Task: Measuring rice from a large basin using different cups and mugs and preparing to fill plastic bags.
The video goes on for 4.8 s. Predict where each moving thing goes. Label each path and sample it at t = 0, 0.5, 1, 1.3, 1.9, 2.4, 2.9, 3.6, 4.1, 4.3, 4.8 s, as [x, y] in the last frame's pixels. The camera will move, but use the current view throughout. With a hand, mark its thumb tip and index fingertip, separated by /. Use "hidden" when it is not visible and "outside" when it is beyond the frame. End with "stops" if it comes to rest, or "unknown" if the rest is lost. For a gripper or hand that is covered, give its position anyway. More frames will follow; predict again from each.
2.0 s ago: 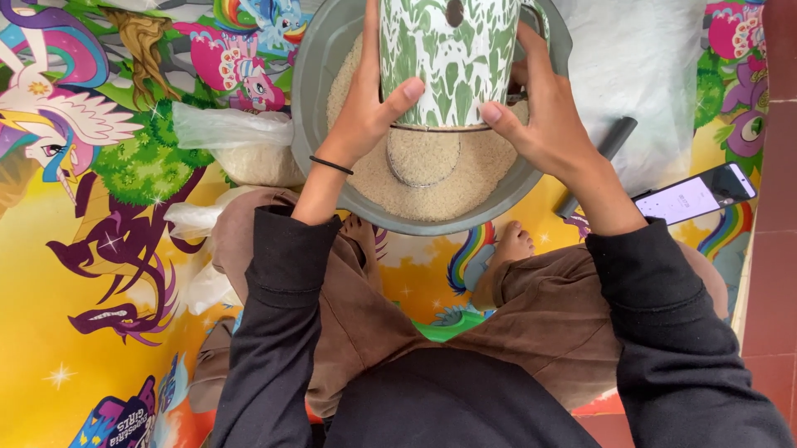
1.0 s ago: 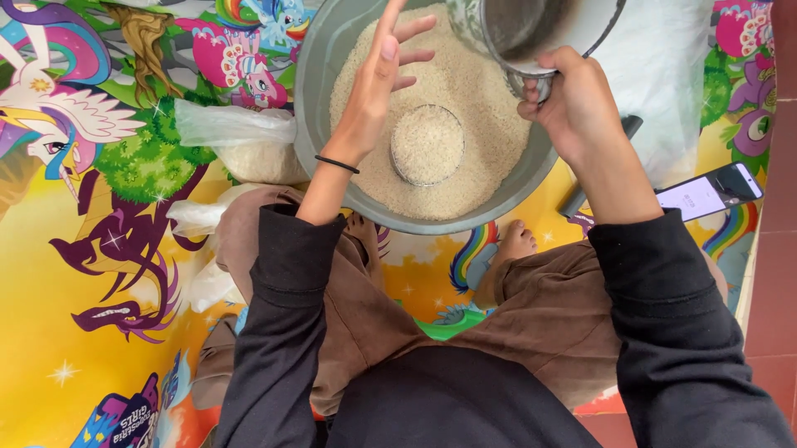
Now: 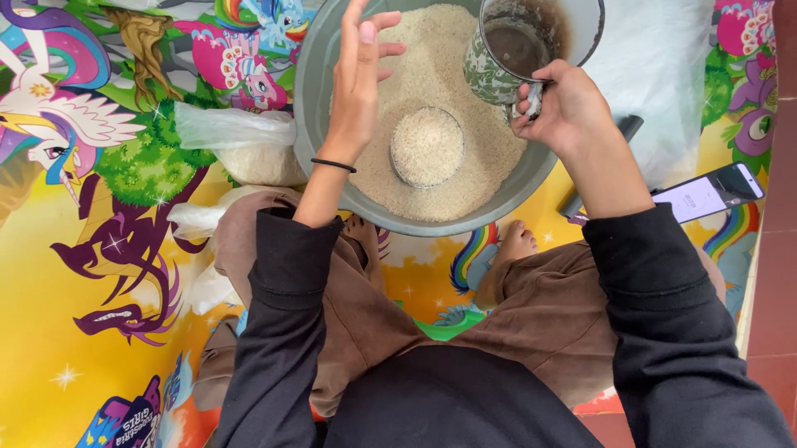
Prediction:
green and white enamel mug: [530, 44] [589, 47] [661, 61] [674, 73] [678, 82] [672, 97] [663, 109] [615, 146] [596, 152] [584, 156] [562, 152]
left hand: [366, 38]/outside [358, 34]/outside [358, 33]/outside [359, 33]/outside [363, 35]/[353, 1] [370, 36]/outside [375, 37]/[365, 1] [379, 42]/[367, 6] [382, 42]/[372, 7] [382, 47]/[370, 11] [380, 57]/[369, 16]
right hand: [541, 75]/[533, 72] [592, 75]/[584, 74] [641, 97]/[630, 82] [651, 107]/[639, 97] [653, 116]/[639, 107] [649, 131]/[633, 120] [641, 139]/[628, 130] [601, 172]/[587, 169] [583, 179]/[575, 179] [576, 180]/[567, 183] [571, 207]/[580, 196]

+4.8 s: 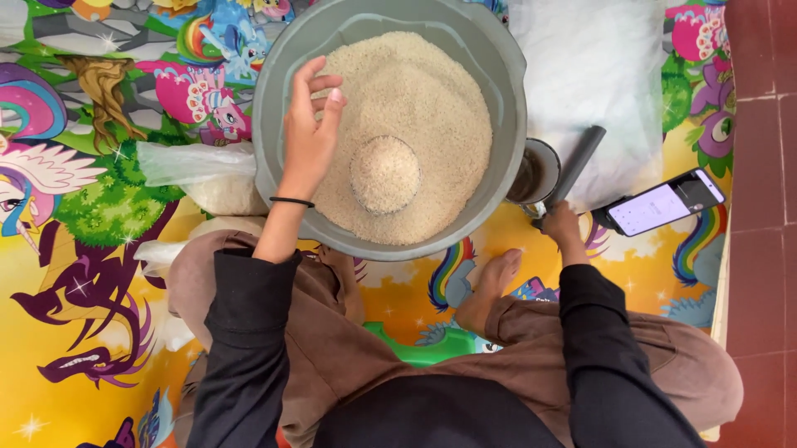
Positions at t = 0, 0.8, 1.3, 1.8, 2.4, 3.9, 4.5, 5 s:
gray plastic pipe: [573, 172] [564, 181] [615, 115] [429, 72] [340, 116] [359, 134] [353, 143] [355, 146]
left hand: [337, 97]/[322, 61] [345, 97]/[332, 60] [335, 97]/[322, 59] [324, 95]/[277, 50] [327, 131]/[306, 93] [325, 149]/[311, 126] [320, 157]/[308, 137] [321, 159]/[310, 141]
right hand: [548, 218]/[556, 206] [531, 222]/[554, 221] [569, 170]/[588, 168] [513, 116]/[511, 85] [452, 103]/[451, 74] [437, 133]/[439, 113] [430, 135]/[435, 118] [432, 134]/[437, 119]

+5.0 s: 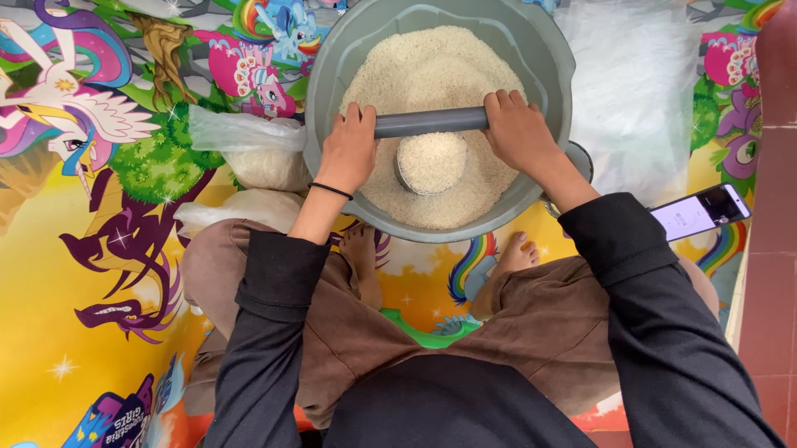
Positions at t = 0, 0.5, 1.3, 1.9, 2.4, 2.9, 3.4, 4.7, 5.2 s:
gray plastic pipe: [431, 122] [431, 122] [431, 127] [431, 131] [432, 135] [431, 138] [430, 145] [431, 153] [431, 159]
left hand: [375, 137]/[368, 118] [375, 138]/[369, 119] [375, 142]/[369, 124] [377, 151]/[369, 125] [376, 152]/[368, 129] [374, 152]/[369, 134] [374, 164]/[369, 136] [376, 176]/[367, 158] [379, 180]/[370, 162]
right hand: [486, 126]/[493, 111] [486, 128]/[494, 113] [487, 134]/[494, 117] [490, 140]/[495, 121] [490, 142]/[496, 123] [490, 145]/[495, 126] [490, 151]/[488, 128] [489, 158]/[486, 141] [486, 164]/[484, 148]

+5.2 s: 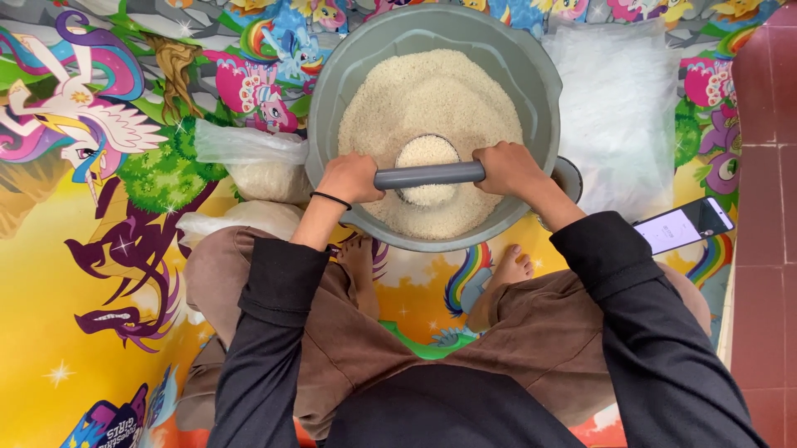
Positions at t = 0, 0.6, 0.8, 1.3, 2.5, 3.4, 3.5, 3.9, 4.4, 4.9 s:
gray plastic pipe: [428, 175] [429, 181] [429, 183] [429, 190] [468, 217] [600, 220] [582, 220] [574, 224] [568, 219] [568, 219]
left hand: [378, 196]/[369, 178] [378, 200]/[366, 186] [378, 201]/[365, 188] [378, 209]/[363, 203] [416, 219]/[420, 201] [408, 154]/[419, 130] [390, 146]/[389, 112] [331, 165]/[305, 134] [323, 153]/[305, 129] [326, 155]/[309, 133]
right hand: [482, 181]/[479, 166] [480, 190]/[477, 178] [480, 191]/[477, 182] [480, 202]/[480, 195] [510, 243]/[511, 220] [599, 252]/[620, 251] [580, 250]/[602, 243] [577, 210]/[577, 236] [577, 225]/[577, 227] [557, 243]/[555, 229]

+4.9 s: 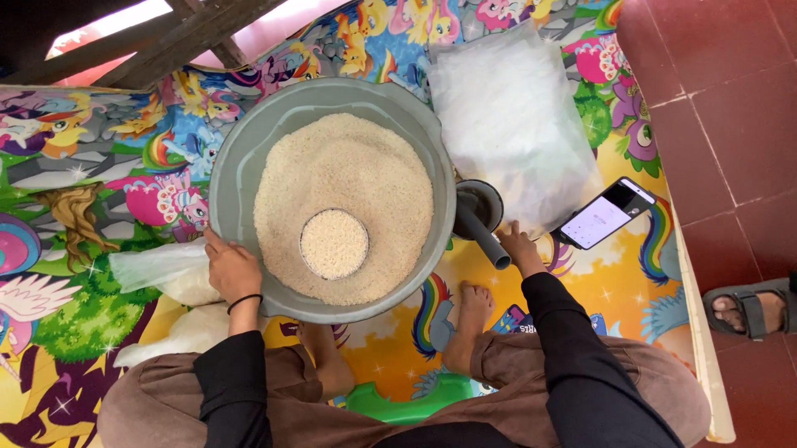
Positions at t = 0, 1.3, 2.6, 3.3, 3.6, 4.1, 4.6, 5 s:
clear plastic bag: hidden [517, 122] [471, 88] [308, 183] [111, 163] [49, 177] [118, 167] [253, 177]
left hand: [231, 244]/[207, 230] [233, 243]/[208, 228] [230, 237]/[205, 223] [250, 210]/[235, 184] [109, 191]/[119, 153] [56, 235]/[44, 203] [113, 224]/[97, 192] [206, 231]/[200, 207]
right hand: [501, 247]/[497, 233] [519, 207]/[522, 203] [472, 134]/[474, 155] [312, 289]/[328, 294] [294, 254]/[303, 260] [310, 244]/[287, 237] [322, 177]/[326, 136] [336, 157]/[329, 106]

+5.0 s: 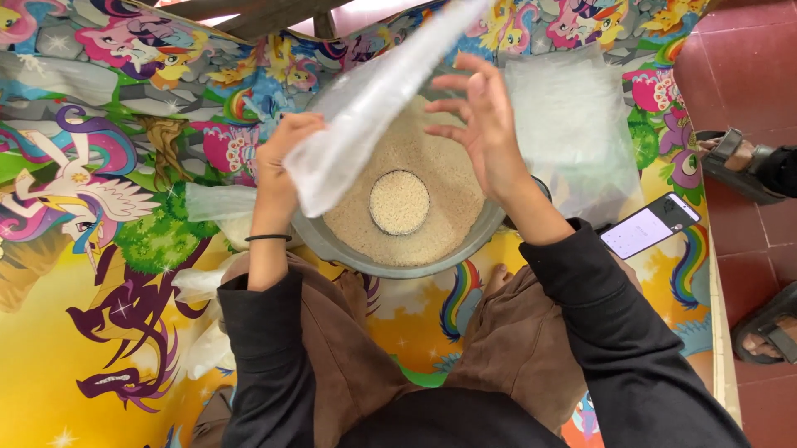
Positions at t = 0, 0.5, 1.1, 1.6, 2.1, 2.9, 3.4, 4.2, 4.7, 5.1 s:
clear plastic bag: [374, 112] [368, 127] [368, 127] [372, 126] [371, 126] [371, 123] [387, 105] [368, 105] [377, 108] [376, 99]
left hand: [323, 152]/[327, 128] [343, 161]/[353, 148] [334, 156]/[352, 146] [331, 158]/[355, 145] [332, 159]/[356, 148] [329, 160]/[347, 141] [357, 148]/[314, 93] [289, 124]/[284, 96] [313, 121]/[315, 90] [317, 125]/[314, 93]
right hand: [472, 86]/[460, 55] [474, 98]/[477, 74] [468, 99]/[475, 90] [469, 101]/[475, 92] [469, 101]/[474, 92] [461, 95]/[474, 96] [461, 103]/[467, 111] [452, 117]/[459, 114] [473, 102]/[465, 93] [467, 91]/[455, 79]

